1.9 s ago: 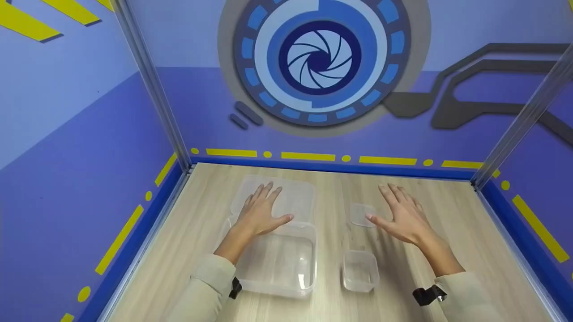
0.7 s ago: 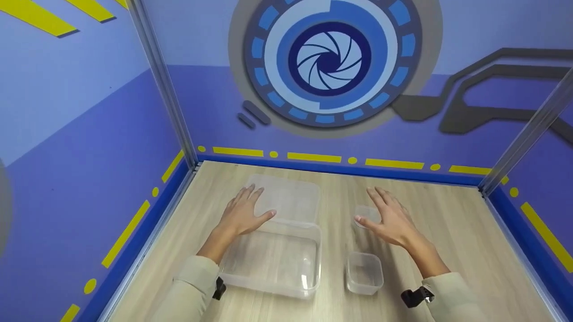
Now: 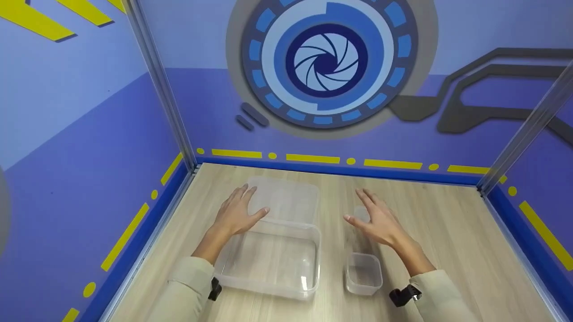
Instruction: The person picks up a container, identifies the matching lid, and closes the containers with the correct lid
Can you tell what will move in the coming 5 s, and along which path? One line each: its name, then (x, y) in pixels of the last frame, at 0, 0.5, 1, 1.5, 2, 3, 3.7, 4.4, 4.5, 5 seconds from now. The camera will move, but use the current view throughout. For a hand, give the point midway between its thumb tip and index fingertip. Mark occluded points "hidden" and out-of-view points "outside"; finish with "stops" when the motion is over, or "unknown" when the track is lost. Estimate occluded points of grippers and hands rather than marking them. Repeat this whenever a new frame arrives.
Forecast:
right hand: (355, 206) (350, 207) (344, 208) (336, 209) (334, 210) (334, 207) (332, 205) (329, 204) stops

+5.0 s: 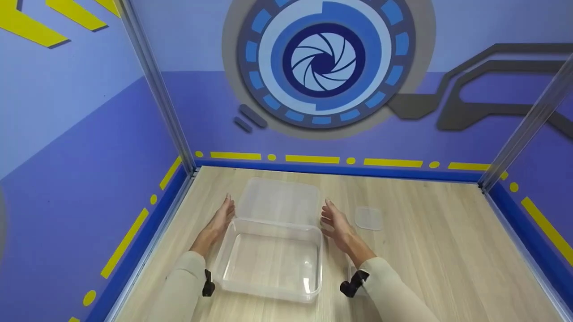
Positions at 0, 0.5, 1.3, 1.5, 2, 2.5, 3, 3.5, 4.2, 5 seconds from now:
large translucent rectangular lid: (279, 202) (279, 202) (281, 206) (281, 207) (282, 210) (283, 211) (282, 210) (283, 202) (283, 191) (284, 187)
left hand: (235, 202) (235, 202) (237, 204) (238, 204) (236, 204) (241, 204) (243, 203) (241, 195) (240, 190) (240, 188)
right hand: (327, 208) (323, 212) (325, 213) (325, 213) (326, 216) (327, 216) (324, 215) (327, 204) (329, 196) (333, 192)

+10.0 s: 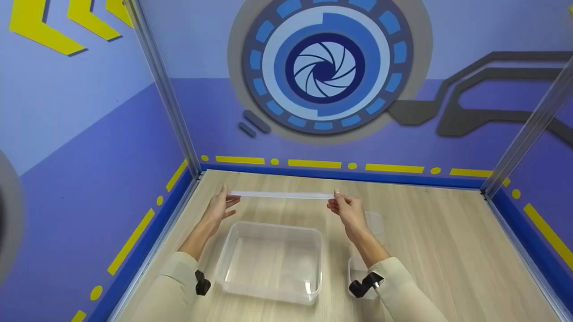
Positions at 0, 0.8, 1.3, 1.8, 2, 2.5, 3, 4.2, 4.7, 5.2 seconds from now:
large translucent rectangular lid: (280, 195) (281, 198) (282, 203) (282, 210) (281, 210) (279, 214) (282, 215) (278, 225) (275, 232) (274, 240)
left hand: (236, 194) (234, 197) (238, 199) (240, 206) (238, 207) (236, 210) (238, 208) (237, 215) (233, 223) (233, 230)
right hand: (336, 198) (335, 201) (334, 203) (334, 209) (333, 211) (333, 214) (335, 216) (332, 225) (329, 232) (327, 240)

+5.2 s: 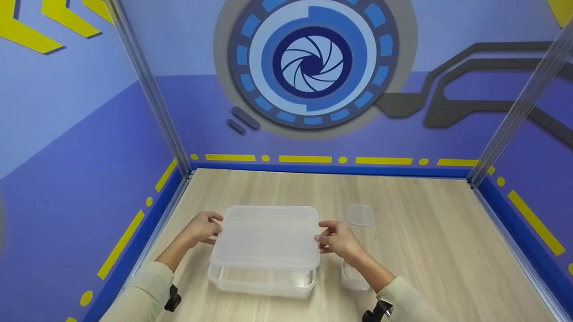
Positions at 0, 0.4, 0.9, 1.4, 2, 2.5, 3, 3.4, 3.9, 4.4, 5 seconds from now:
large translucent rectangular lid: (267, 236) (265, 241) (264, 246) (263, 249) stops
left hand: (225, 228) (224, 231) (223, 236) (222, 239) (222, 242) (221, 242) (223, 242) (222, 242) (229, 230) (263, 221) (292, 199)
right hand: (320, 234) (318, 239) (317, 246) (316, 248) (317, 251) (316, 253) (317, 252) (317, 253) (318, 252) (320, 249) (332, 232)

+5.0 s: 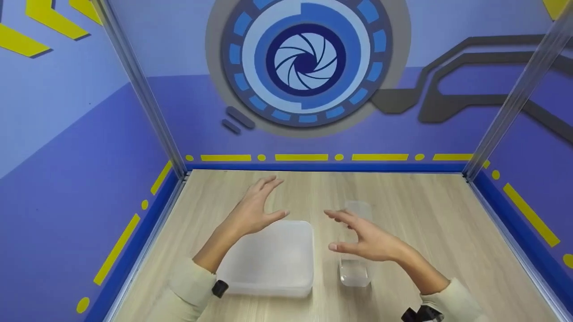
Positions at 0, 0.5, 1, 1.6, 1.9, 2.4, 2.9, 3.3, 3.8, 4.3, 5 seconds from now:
left hand: (288, 198) (304, 199) (316, 197) (331, 194) (338, 198) (344, 198) (346, 193) (346, 188) (347, 185) (348, 190) (354, 202)
right hand: (330, 231) (350, 221) (358, 214) (365, 211) (367, 211) (366, 207) (368, 201) (371, 196) (379, 192) (381, 197) (374, 206)

